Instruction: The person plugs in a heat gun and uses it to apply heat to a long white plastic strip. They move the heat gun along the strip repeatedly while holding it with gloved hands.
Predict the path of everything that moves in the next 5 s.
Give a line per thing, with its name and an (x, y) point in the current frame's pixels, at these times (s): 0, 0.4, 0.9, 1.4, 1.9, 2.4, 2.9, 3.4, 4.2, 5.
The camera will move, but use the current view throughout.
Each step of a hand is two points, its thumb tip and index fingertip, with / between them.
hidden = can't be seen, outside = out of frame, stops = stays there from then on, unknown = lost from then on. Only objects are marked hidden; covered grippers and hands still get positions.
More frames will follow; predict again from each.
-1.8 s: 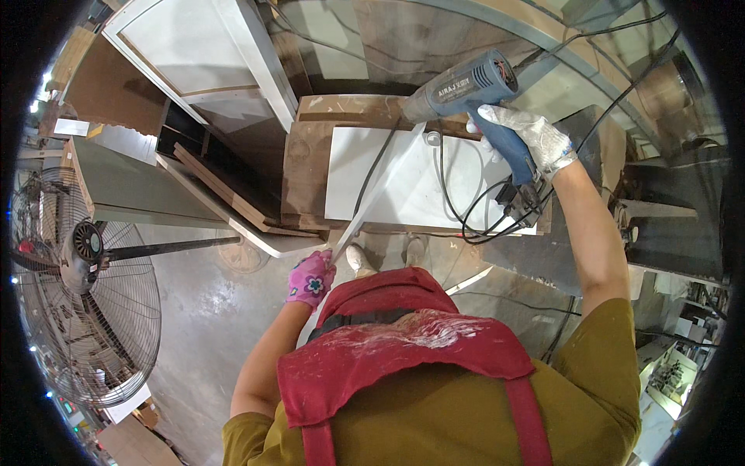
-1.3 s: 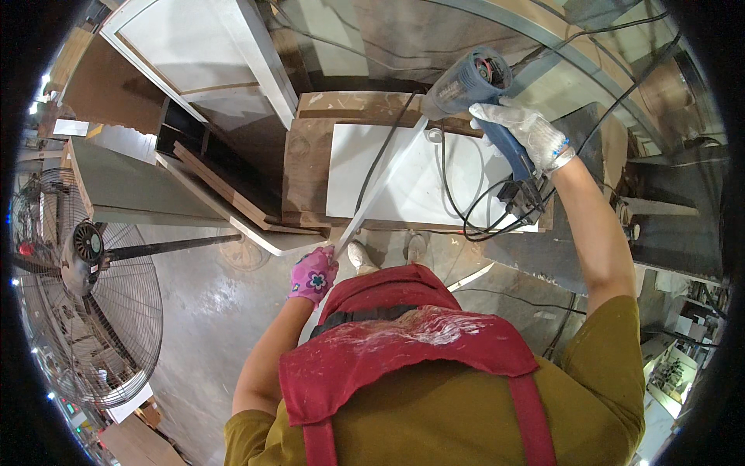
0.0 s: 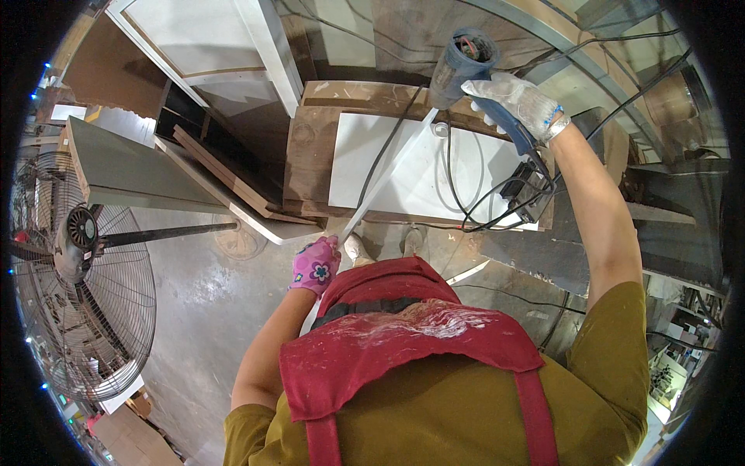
blue heat gun: (462, 70) (456, 72) (441, 84) (456, 68) (451, 70) (448, 65) (446, 66) (449, 62) (447, 76) (450, 73)
right hand: (468, 85)/(479, 103) (463, 91)/(476, 107) (455, 107)/(462, 125) (465, 84)/(477, 100) (463, 84)/(478, 102) (458, 81)/(477, 96) (461, 81)/(479, 99) (464, 79)/(481, 96) (466, 100)/(482, 109) (472, 87)/(481, 102)

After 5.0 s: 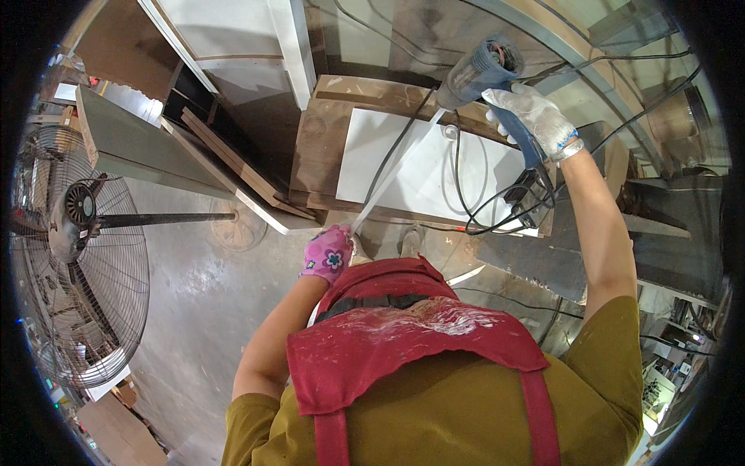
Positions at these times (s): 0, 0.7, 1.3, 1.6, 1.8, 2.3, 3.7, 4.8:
blue heat gun: (482, 73) (524, 134) (481, 142) (465, 127) stops
long white plastic strip: (393, 172) (387, 175) (387, 179) (392, 184) (393, 185) (394, 183) (388, 181) (395, 208)
left hand: (350, 242)/(345, 235) (343, 255)/(339, 243) (335, 265)/(333, 250) (338, 265)/(336, 250) (338, 265)/(336, 249) (341, 266)/(338, 250) (343, 266)/(337, 262) (352, 267)/(351, 280)
right hand: (488, 91)/(495, 106) (503, 168)/(506, 167) (472, 187)/(494, 165) (482, 163)/(492, 150) (456, 119)/(456, 114) (449, 120)/(450, 109) (429, 151)/(435, 141) (423, 137)/(424, 134)

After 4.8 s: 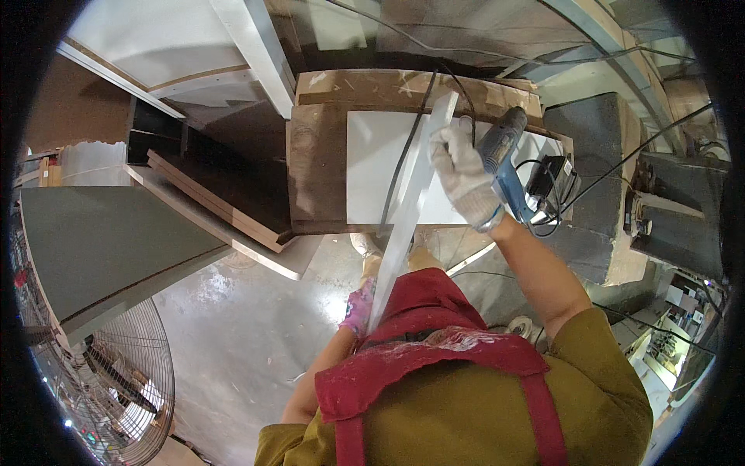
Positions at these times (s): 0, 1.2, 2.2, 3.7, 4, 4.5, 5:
blue heat gun: (498, 144) (494, 150) (516, 158) (515, 147) (461, 150) (304, 132) (293, 110)
long white plastic strip: (407, 210) (393, 206) (401, 215) (400, 220) (345, 226) (347, 249) (344, 242)
left hand: (372, 282)/(372, 292) (369, 266)/(380, 285) (377, 260)/(388, 273) (371, 295)/(371, 296) (353, 315)/(365, 318) (364, 307)/(374, 308) (354, 306)/(370, 310)
right hand: (441, 146)/(442, 142) (496, 190)/(516, 172) (516, 195)/(506, 183) (524, 167)/(513, 161) (493, 174)/(473, 164) (341, 153)/(342, 147) (327, 115)/(332, 123)

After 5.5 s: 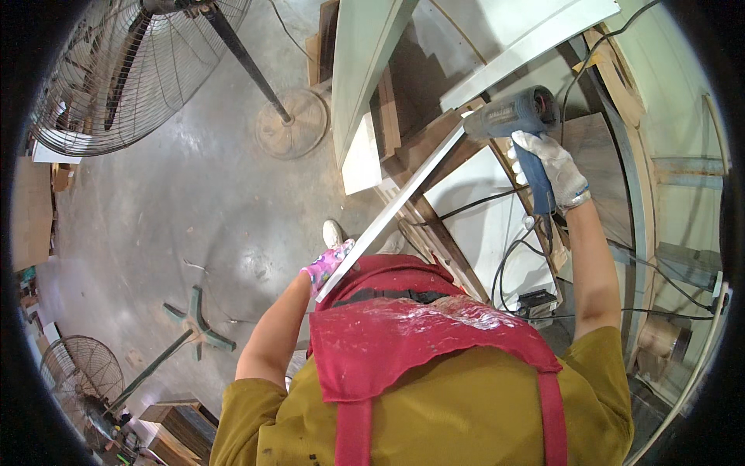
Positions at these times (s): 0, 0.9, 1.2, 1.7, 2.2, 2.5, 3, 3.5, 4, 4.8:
left hand: (355, 256)/(356, 263) (351, 244)/(353, 260) (353, 248)/(354, 259) (351, 243)/(353, 255) (351, 229)/(353, 250) (350, 231)/(353, 251) (349, 227)/(353, 250) (352, 228)/(357, 252) (345, 265)/(351, 257) (330, 258)/(331, 253)
right hand: (524, 134)/(514, 140) (522, 127)/(515, 133) (519, 128)/(512, 135) (513, 130)/(515, 142) (513, 139)/(509, 149) (511, 136)/(508, 145) (510, 130)/(507, 141) (506, 129)/(507, 138) (516, 145)/(507, 150) (512, 138)/(502, 144)

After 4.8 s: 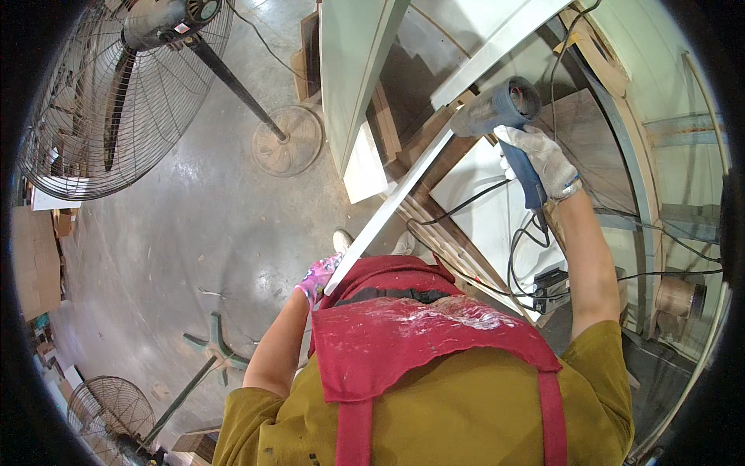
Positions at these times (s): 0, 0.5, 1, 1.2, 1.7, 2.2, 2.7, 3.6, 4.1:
blue heat gun: (498, 110) (486, 129) (497, 109) (491, 119) (493, 119) (499, 104) (488, 121) (482, 127) (467, 152)
left hand: (346, 267)/(346, 263) (348, 268)/(348, 262) (347, 270)/(347, 256) (346, 267)/(347, 256) (342, 269)/(352, 254) (345, 267)/(350, 255) (348, 259)/(350, 254) (350, 254)/(353, 250) (353, 248)/(356, 251)
right hand: (505, 128)/(497, 134) (495, 161)/(489, 155) (503, 125)/(495, 132) (501, 137)/(491, 143) (502, 136)/(491, 142) (505, 120)/(501, 130) (496, 137)/(492, 147) (497, 147)/(487, 154) (482, 179)/(474, 179)

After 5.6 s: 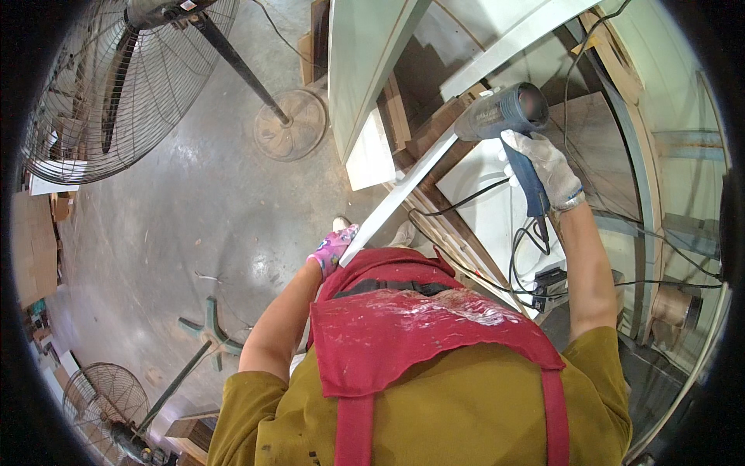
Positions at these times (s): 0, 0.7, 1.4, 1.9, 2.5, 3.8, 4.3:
blue heat gun: (504, 114) (495, 128) (480, 148) (467, 165) (449, 192) (400, 238) (472, 190)
left hand: (358, 240)/(359, 237) (359, 229)/(360, 238) (355, 245)/(356, 233) (358, 239)/(361, 231) (359, 234)/(363, 227) (373, 231)/(377, 224) (362, 238)/(368, 223)
right hand: (512, 133)/(506, 140) (506, 150)/(496, 156) (498, 175)/(484, 173) (481, 199)/(473, 197) (462, 232)/(455, 222) (420, 284)/(417, 261) (484, 228)/(477, 218)

